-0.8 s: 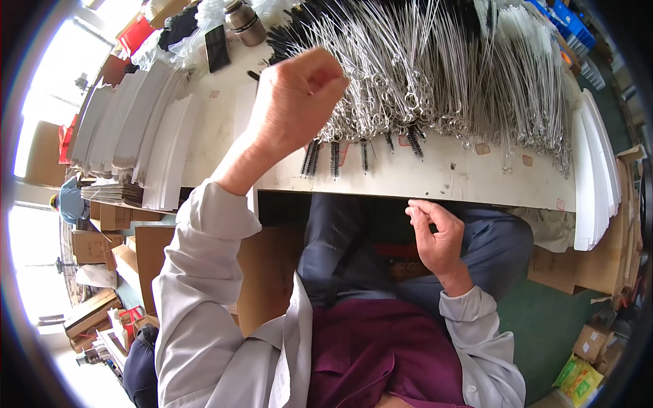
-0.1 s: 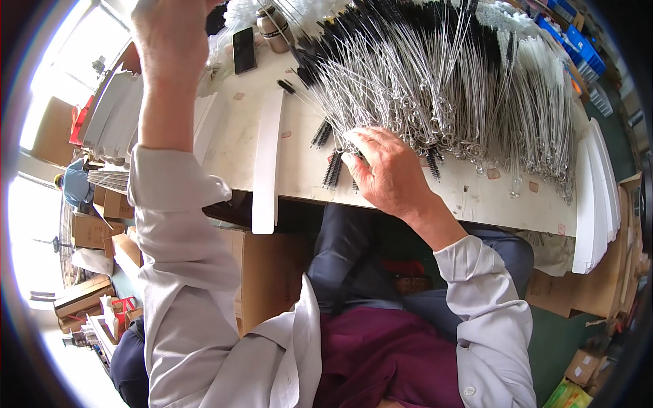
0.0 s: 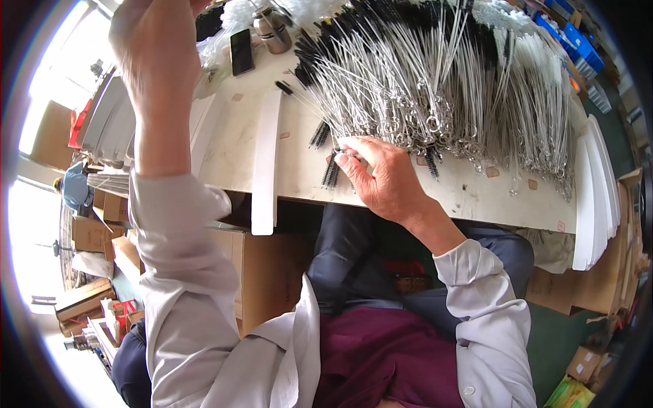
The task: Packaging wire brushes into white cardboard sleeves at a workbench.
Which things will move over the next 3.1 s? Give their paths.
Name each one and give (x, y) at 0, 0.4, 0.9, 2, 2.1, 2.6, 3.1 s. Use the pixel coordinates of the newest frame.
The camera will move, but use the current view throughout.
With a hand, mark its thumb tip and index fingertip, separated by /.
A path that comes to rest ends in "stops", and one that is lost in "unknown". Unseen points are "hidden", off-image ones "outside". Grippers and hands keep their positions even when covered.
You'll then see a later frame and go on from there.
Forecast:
small bunch of black-bristled wire brushes: (265, 12) (450, 156) (519, 185) (538, 193) (537, 190) (540, 187) (508, 140)
small bunch of black-bristled wire brushes: (511, 118) (511, 118) (511, 118) (511, 118) (511, 118) (511, 119) (533, 82)
left hand: outside (423, 245)/(430, 247) (452, 260)/(456, 259) (494, 202)/(491, 196) (501, 193)/(500, 183) (516, 196)/(514, 194) (564, 100)/(562, 107)
right hand: (340, 158)/(341, 142) (464, 125)/(389, 135) (525, 182)/(487, 169) (538, 189)/(526, 184) (536, 189)/(523, 185) (535, 189)/(520, 189) (508, 134)/(494, 138)

